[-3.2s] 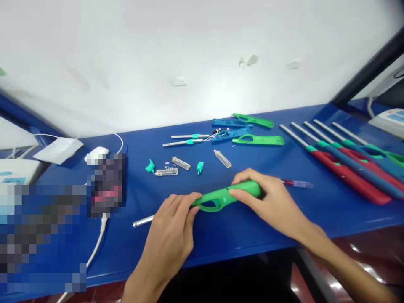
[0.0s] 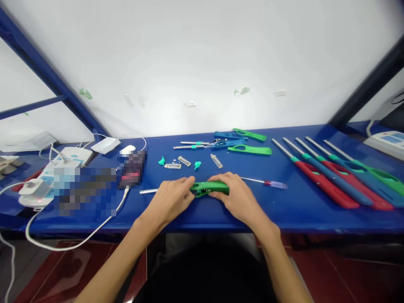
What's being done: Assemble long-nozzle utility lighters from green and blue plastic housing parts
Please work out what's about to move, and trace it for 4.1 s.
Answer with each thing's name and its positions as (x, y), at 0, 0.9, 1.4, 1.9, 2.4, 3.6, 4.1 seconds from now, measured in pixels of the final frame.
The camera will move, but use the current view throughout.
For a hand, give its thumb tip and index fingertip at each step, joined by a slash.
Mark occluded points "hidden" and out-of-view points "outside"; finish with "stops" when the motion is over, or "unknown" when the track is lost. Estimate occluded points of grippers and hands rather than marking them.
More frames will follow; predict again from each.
green housing cover half: (213, 186) (244, 165) (254, 167) stops
clear plastic fuel tank: (217, 161) (217, 161) (217, 161) (217, 161) (217, 164) (217, 184) (214, 182)
left hand: (186, 189)/(192, 191) (160, 180)/(168, 174) (170, 177)/(165, 168) (160, 181)/(166, 180) (160, 182)/(166, 181) (209, 183)/(209, 172) (202, 183)/(203, 187)
right hand: (212, 190)/(209, 184) (237, 166)/(244, 157) (230, 169)/(236, 161) (226, 168)/(231, 162) (214, 163)/(217, 155) (212, 184)/(214, 176) (217, 176)/(210, 181)

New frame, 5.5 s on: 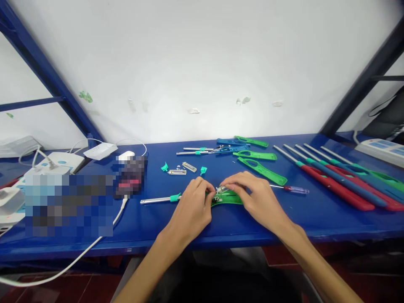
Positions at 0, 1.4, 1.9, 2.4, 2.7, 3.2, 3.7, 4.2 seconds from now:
left hand: (210, 193)/(214, 198) (211, 191)/(216, 196) (211, 192)/(216, 197) (211, 192)/(216, 198) (212, 192)/(216, 198) (211, 193)/(217, 191) (214, 204)/(217, 195) (215, 204)/(220, 192)

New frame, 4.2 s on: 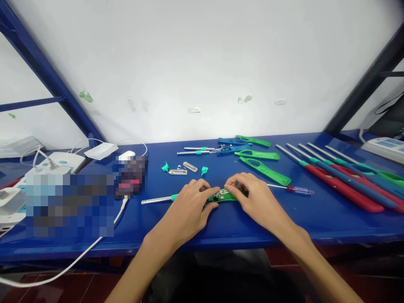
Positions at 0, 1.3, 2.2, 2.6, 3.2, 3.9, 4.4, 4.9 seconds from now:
green lighter body with metal nozzle: (218, 197) (215, 196) (219, 196) (217, 195) (217, 195) (213, 196) (210, 199) (208, 199)
green housing cover half: (267, 171) (267, 171) (267, 171) (262, 168) (264, 153) (233, 183) (226, 187) (224, 193)
left hand: (216, 203)/(221, 192) (217, 202)/(220, 187) (217, 203)/(220, 199) (217, 202)/(221, 198) (219, 202)/(224, 184) (199, 183)/(211, 173) (196, 190)/(202, 183) (196, 196)/(201, 191)
right hand: (228, 185)/(226, 190) (227, 186)/(226, 191) (229, 183)/(228, 187) (263, 172)/(264, 170) (270, 159)/(264, 155) (242, 172)/(234, 177) (230, 193)/(226, 182) (227, 198)/(225, 190)

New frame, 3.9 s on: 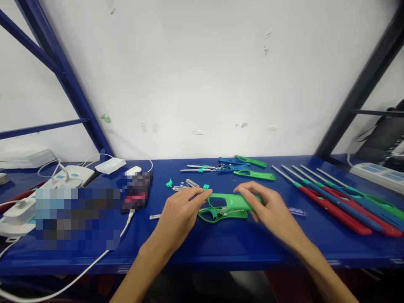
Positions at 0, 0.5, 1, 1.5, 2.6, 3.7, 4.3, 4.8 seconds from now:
green housing cover half: (232, 201) (226, 205) (225, 211) (223, 211) (223, 212) (222, 213) (228, 215) (223, 208)
left hand: (202, 200)/(212, 191) (198, 207)/(204, 201) (198, 214)/(203, 209) (195, 212)/(202, 212) (195, 213)/(201, 217) (200, 214)/(202, 218) (206, 217)/(211, 210) (201, 209)/(203, 214)
right hand: (240, 191)/(233, 196) (229, 211)/(227, 201) (227, 216)/(226, 208) (227, 215)/(224, 208) (227, 212)/(223, 207) (223, 219)/(220, 213) (228, 203)/(225, 210) (226, 216)/(221, 208)

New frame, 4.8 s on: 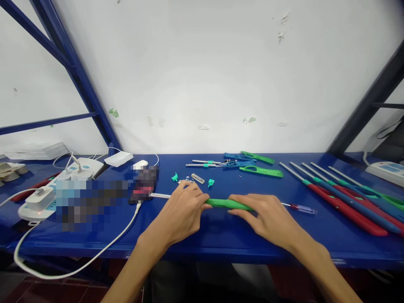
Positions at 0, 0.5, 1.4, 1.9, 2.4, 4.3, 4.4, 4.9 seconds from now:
green housing cover half: (229, 202) (229, 196) (237, 198) (237, 202) (234, 207) (231, 209) stops
left hand: (207, 202)/(209, 207) (209, 207)/(211, 190) (206, 203)/(210, 199) (203, 202)/(199, 220) (204, 208)/(207, 205) (179, 183)/(185, 183) (186, 186)/(192, 187) (188, 191)/(190, 184)
right hand: (232, 210)/(226, 201) (239, 202)/(233, 194) (238, 203)/(232, 192) (236, 207)/(229, 198) (232, 212)/(227, 205) (285, 179)/(286, 204) (269, 169)/(265, 185) (286, 170)/(295, 163)

